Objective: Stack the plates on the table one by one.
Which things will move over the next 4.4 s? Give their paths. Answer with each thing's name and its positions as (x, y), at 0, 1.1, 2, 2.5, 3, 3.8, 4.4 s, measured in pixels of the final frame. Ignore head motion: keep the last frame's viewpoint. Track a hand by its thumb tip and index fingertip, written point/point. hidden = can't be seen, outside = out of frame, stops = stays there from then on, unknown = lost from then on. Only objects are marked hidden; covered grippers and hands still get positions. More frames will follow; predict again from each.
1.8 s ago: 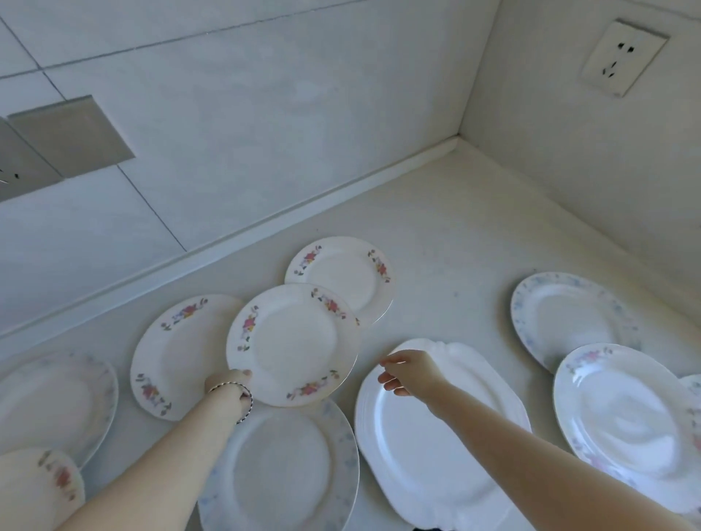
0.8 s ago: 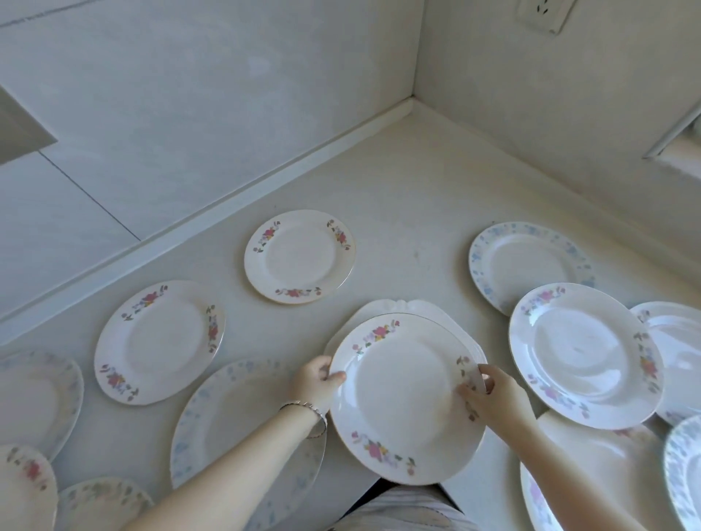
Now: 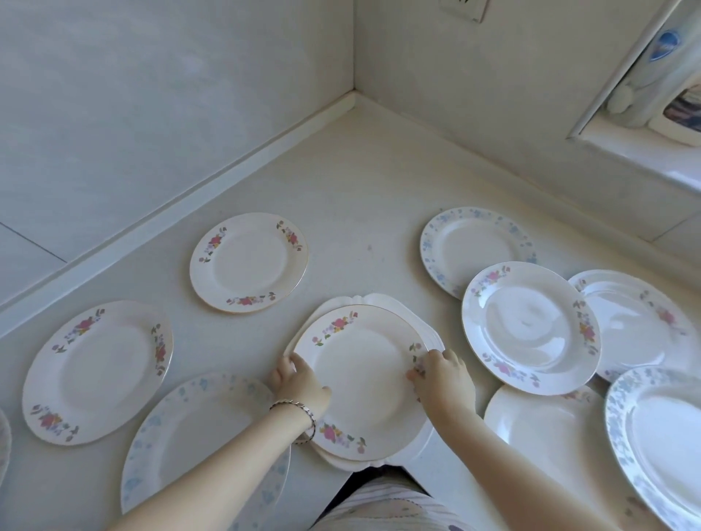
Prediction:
white plate with pink flowers: (531, 327) (454, 332) (364, 390) (365, 380) (366, 383) hidden hidden
white plate with blue floral rim: (476, 250) (476, 250) (476, 250) (476, 250) (479, 257) (390, 380) (367, 387)
left hand: (320, 383)/(290, 350) (329, 311)/(324, 301) (297, 376)/(286, 373) (311, 390)/(300, 356) (310, 384)/(298, 351) (327, 347)/(306, 367) (301, 367)/(286, 378)
right hand: (414, 366)/(424, 365) (484, 386)/(481, 378) (420, 395)/(435, 360) (418, 386)/(430, 357) (487, 291)/(482, 305) (449, 401)/(441, 385) (430, 387)/(437, 366)

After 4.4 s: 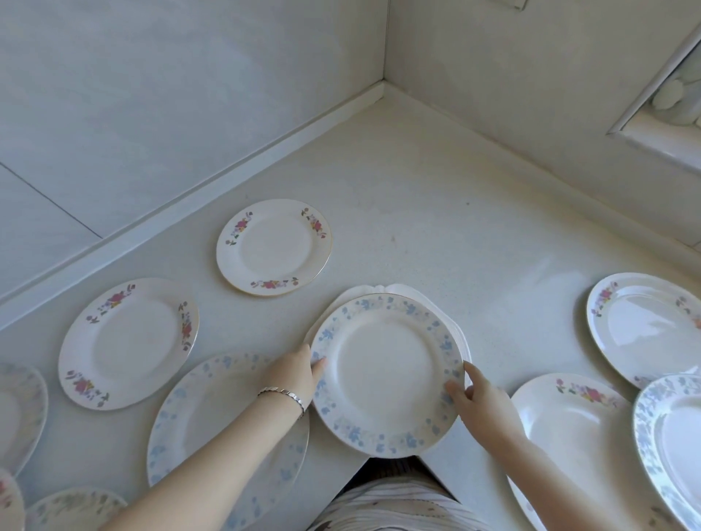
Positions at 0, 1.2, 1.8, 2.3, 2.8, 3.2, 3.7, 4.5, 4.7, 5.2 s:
white plate with pink flowers: (274, 246) (328, 255) (394, 390) (389, 366) (391, 367) (393, 361) (393, 361) hidden hidden hidden
white plate with blue floral rim: (225, 436) (225, 436) (225, 436) (225, 436) (225, 436) (225, 436) (225, 445) (401, 369) (396, 371) (392, 369)
left hand: (321, 351)/(306, 361) (284, 302)/(285, 293) (330, 406)/(319, 405) (330, 354)/(312, 328) (323, 343)/(317, 328) (205, 395)/(199, 381) (171, 445)/(137, 449) (347, 352)/(318, 339) (347, 357)/(314, 340) (315, 347)/(297, 336)
right hand: (450, 380)/(457, 360) (460, 324)/(462, 320) (449, 387)/(461, 368) (437, 359)/(459, 334) (448, 349)/(454, 327) (331, 353)/(325, 336) (265, 384)/(267, 362) (442, 352)/(458, 320) (436, 348)/(453, 322) (422, 338)/(447, 321)

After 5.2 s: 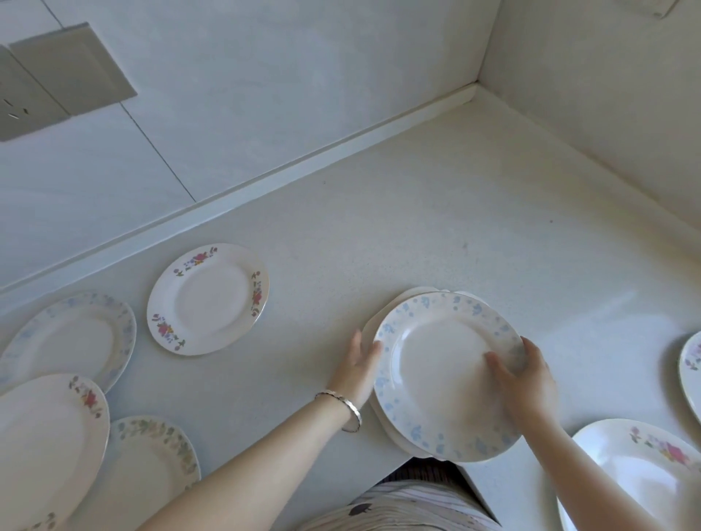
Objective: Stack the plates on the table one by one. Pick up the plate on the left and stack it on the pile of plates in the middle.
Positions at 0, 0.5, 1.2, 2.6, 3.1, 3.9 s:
white plate with pink flowers: (207, 299) (212, 300) (469, 379) (461, 358) stops
white plate with gray-blue leafy rim: (142, 474) (142, 474) (142, 474) (142, 474) outside (94, 510)
white plate with pink flowers: (42, 454) (42, 454) (42, 454) (42, 454) (15, 469) outside
left hand: (380, 337)/(359, 323) (236, 333)/(233, 332) (387, 407)/(392, 390) (231, 382)/(232, 402) outside outside
right hand: (487, 351)/(515, 339) (490, 352)/(510, 339) (540, 338)/(532, 348) (318, 360)/(317, 350) (163, 451)/(184, 435) (212, 420)/(210, 422)

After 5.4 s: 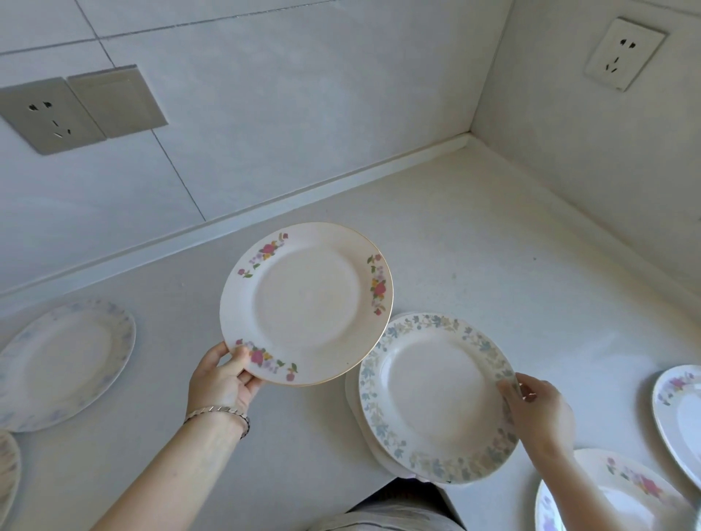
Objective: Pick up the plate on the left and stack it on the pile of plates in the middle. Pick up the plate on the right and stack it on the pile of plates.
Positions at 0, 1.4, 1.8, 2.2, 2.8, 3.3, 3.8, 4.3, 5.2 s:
white plate with pink flowers: (307, 303) (446, 400) (443, 391) (439, 389) (375, 379) stops
white plate with blue floral rim: (64, 363) (64, 363) (64, 363) (64, 363) (64, 363) (43, 361) (86, 354) (162, 346) (464, 393)
white plate with blue floral rim: (7, 476) (7, 476) (7, 476) (7, 476) (7, 476) (7, 476) outside outside (309, 286)
left hand: (249, 346)/(248, 338) (373, 374)/(360, 372) (368, 339)/(381, 337) (367, 338)/(385, 344) (50, 479)/(58, 477) outside outside outside (261, 285)/(255, 290)
right hand: (505, 379)/(504, 387) (495, 382)/(507, 379) (518, 358)/(502, 347) (503, 358)/(490, 350) (156, 391)/(157, 393) (90, 373)/(107, 375) (158, 360)/(154, 359) (243, 351)/(227, 350) (529, 399)/(522, 406)

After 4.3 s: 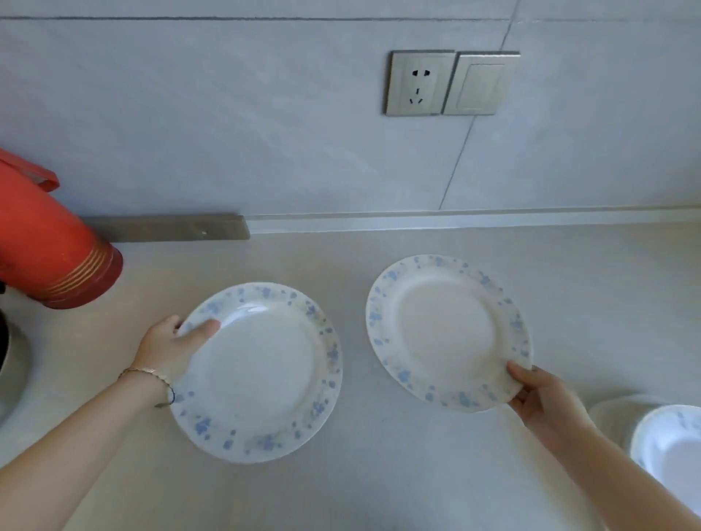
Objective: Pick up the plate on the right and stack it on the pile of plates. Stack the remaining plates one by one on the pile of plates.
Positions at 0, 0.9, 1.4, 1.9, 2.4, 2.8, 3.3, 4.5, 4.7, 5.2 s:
white plate with blue floral rim: (449, 333) outside outside outside outside hidden hidden hidden hidden hidden
white plate with blue floral rim: (256, 371) (645, 342) outside (685, 358) outside outside outside outside stops
left hand: (219, 321)/(199, 339) (601, 323)/(565, 319) (664, 315)/(641, 316) (657, 323)/(618, 318) (678, 365)/(661, 361) outside/(660, 459) (687, 438)/(638, 428) outside outside outside
right hand: (504, 368)/(497, 361) outside outside outside outside outside outside outside outside outside

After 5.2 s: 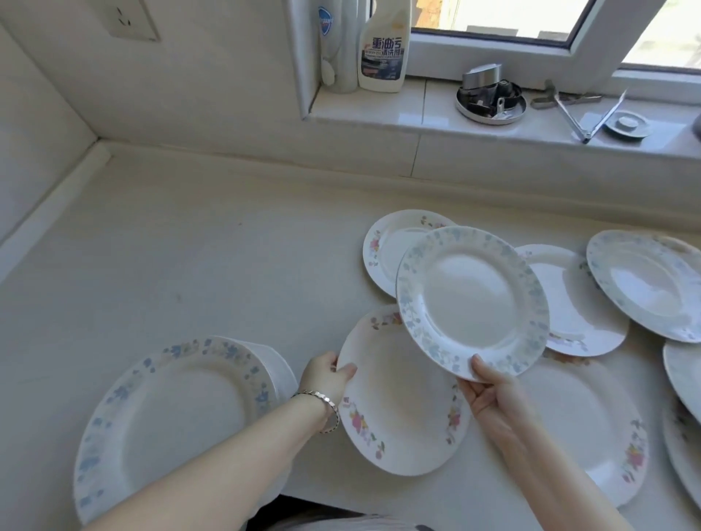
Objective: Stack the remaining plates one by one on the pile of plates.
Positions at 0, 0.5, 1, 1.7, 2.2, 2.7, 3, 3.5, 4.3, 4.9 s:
white plate with gray-blue leafy rim: (472, 303) (358, 260) (288, 300) (285, 322) (211, 395) (191, 443) (181, 446) stops
white plate with pink flowers: (402, 392) (188, 391) (178, 453) (186, 446) (157, 500) hidden hidden hidden hidden hidden
white plate with pink flowers: (401, 243) (401, 243) (401, 243) (401, 243) (401, 243) (401, 243) (401, 243) (401, 243) (347, 270) (187, 433)
left hand: (350, 364)/(349, 372) (95, 409)/(103, 417) (80, 473)/(76, 502) (91, 457)/(67, 437) (90, 463)/(79, 435) (68, 461)/(79, 432) (62, 459)/(84, 431) (119, 404)/(87, 389) (151, 374)/(130, 355) (101, 430)/(63, 475)
right hand: (466, 357)/(470, 342) (386, 315)/(389, 293) (340, 345)/(332, 329) (331, 364)/(325, 351) (272, 425)/(271, 414) (262, 441)/(272, 450) (243, 361)/(263, 343) (348, 325)/(346, 335) (376, 319)/(374, 300) (268, 410)/(267, 393)

